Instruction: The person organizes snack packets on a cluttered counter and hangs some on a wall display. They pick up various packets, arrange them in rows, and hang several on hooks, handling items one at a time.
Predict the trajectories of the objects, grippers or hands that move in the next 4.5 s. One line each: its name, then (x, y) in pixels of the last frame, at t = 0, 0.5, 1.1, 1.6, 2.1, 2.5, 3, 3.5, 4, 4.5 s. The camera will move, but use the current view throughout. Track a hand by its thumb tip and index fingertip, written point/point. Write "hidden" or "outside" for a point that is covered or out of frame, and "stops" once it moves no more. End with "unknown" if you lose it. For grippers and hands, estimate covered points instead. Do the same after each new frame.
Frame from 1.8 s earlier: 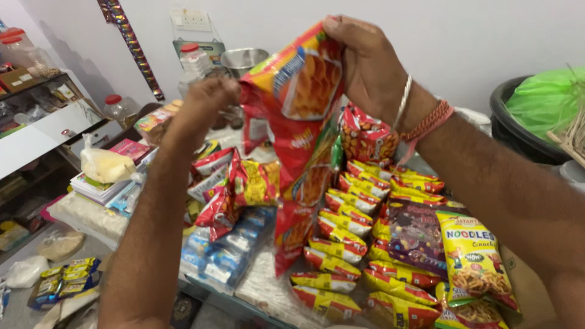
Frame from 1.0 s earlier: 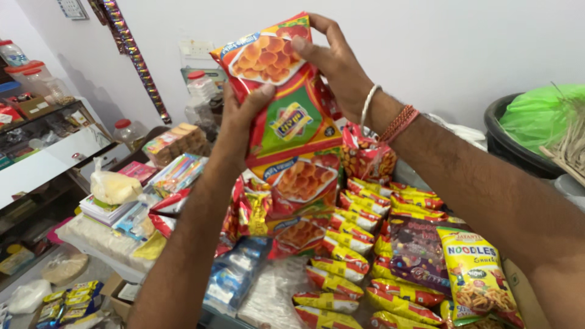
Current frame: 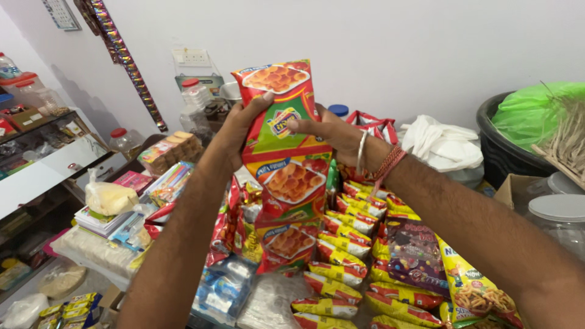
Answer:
strip of red tomato snack packets: (286, 164) (308, 127) (331, 149) (343, 153) (338, 147) (339, 130) (337, 153) (369, 195) (366, 202) (363, 203)
left hand: (270, 94)/(281, 97) (285, 145)/(277, 117) (320, 139)/(332, 154) (323, 153)/(333, 165) (302, 134)/(318, 142) (308, 137)/(307, 99) (302, 141)/(303, 124) (337, 187)/(337, 176) (328, 189)/(332, 186) (338, 192)/(333, 186)
right hand: (291, 126)/(285, 110) (316, 80)/(324, 58) (349, 82)/(389, 8) (382, 76)/(398, 66) (384, 118)/(403, 70) (366, 142)/(390, 86) (361, 168)/(352, 167) (389, 199)/(398, 187) (404, 182)/(378, 185) (396, 189)/(380, 181)

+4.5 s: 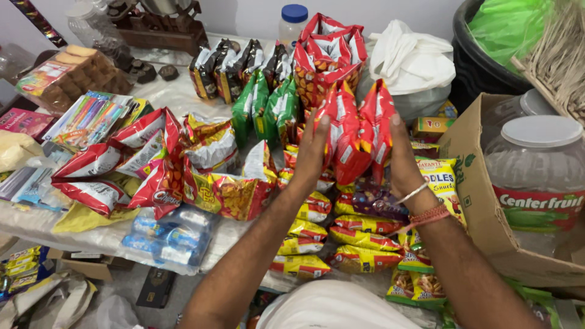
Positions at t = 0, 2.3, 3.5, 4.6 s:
strip of red tomato snack packets: (352, 133) (310, 200) stops
long strip of yellow-red sev puri packets: (227, 183) (99, 140) outside hidden
left hand: (323, 119)/(317, 108) outside unknown
right hand: (396, 116)/(377, 104) (18, 0)/(26, 9) (84, 166)/(74, 127) outside

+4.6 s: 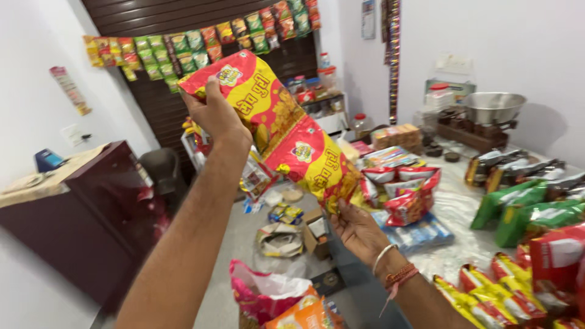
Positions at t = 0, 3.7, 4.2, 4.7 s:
long strip of yellow-red sev puri packets: (279, 133) (56, 181) (141, 157) (125, 136)
left hand: (211, 79)/(198, 70) (16, 125)/(33, 133) unknown
right hand: (344, 203)/(336, 201) (86, 219)/(102, 216) (154, 217)/(156, 215) (171, 166)/(158, 171)

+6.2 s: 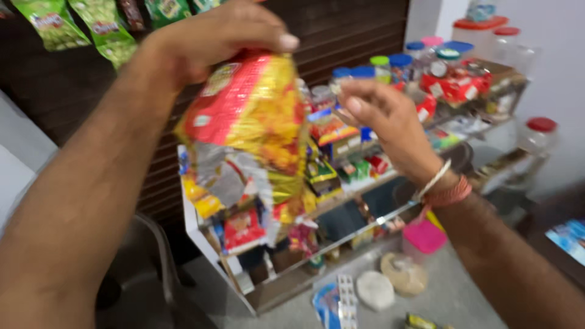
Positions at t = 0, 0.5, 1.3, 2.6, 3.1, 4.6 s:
long strip of yellow-red sev puri packets: (251, 142) (381, 83) outside outside outside outside
left hand: (289, 46)/(263, 60) outside outside outside outside outside
right hand: (361, 111)/(352, 97) outside/(354, 1) outside outside outside outside

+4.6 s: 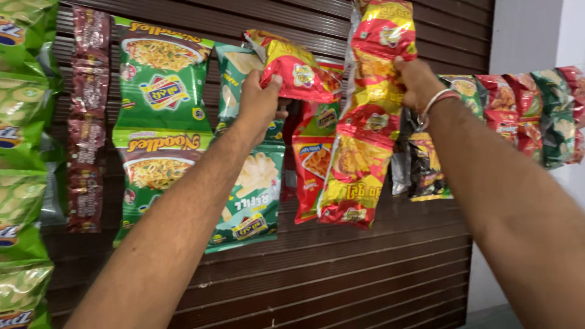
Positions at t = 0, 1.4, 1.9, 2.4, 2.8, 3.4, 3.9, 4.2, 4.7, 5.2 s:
long strip of yellow-red sev puri packets: (370, 114) (422, 105) (408, 116) (392, 120) (374, 116) (353, 115) (353, 120) (366, 132) (340, 130) (336, 132)
pair of yellow-red sev puri packets: (294, 69) (313, 78) (310, 77) (310, 75) (304, 75) (298, 77) (290, 82) (291, 89) (288, 93) (287, 113)
left hand: (279, 76)/(277, 77) (303, 93)/(298, 94) (301, 93)/(296, 94) (298, 91)/(294, 93) (291, 93)/(288, 94) (285, 97)/(281, 97) (278, 101)/(276, 102) (281, 109)/(280, 107) (278, 110)/(278, 107) (276, 129)/(276, 127)
right hand: (392, 55)/(390, 62) (394, 35)/(386, 38) (379, 47)/(380, 53) (403, 49)/(401, 49) (393, 46)/(386, 34) (362, 77)/(386, 75) (364, 107)/(365, 117) (373, 115)/(378, 125) (331, 136)/(357, 122) (333, 156)/(342, 123)

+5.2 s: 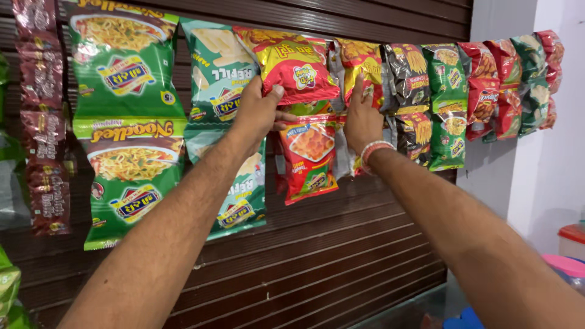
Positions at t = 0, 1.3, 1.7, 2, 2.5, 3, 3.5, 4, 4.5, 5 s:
long strip of yellow-red sev puri packets: (358, 87) (394, 126) hidden hidden hidden hidden hidden hidden hidden hidden
pair of yellow-red sev puri packets: (294, 66) hidden (338, 204) (268, 253) (290, 278) outside outside hidden hidden hidden

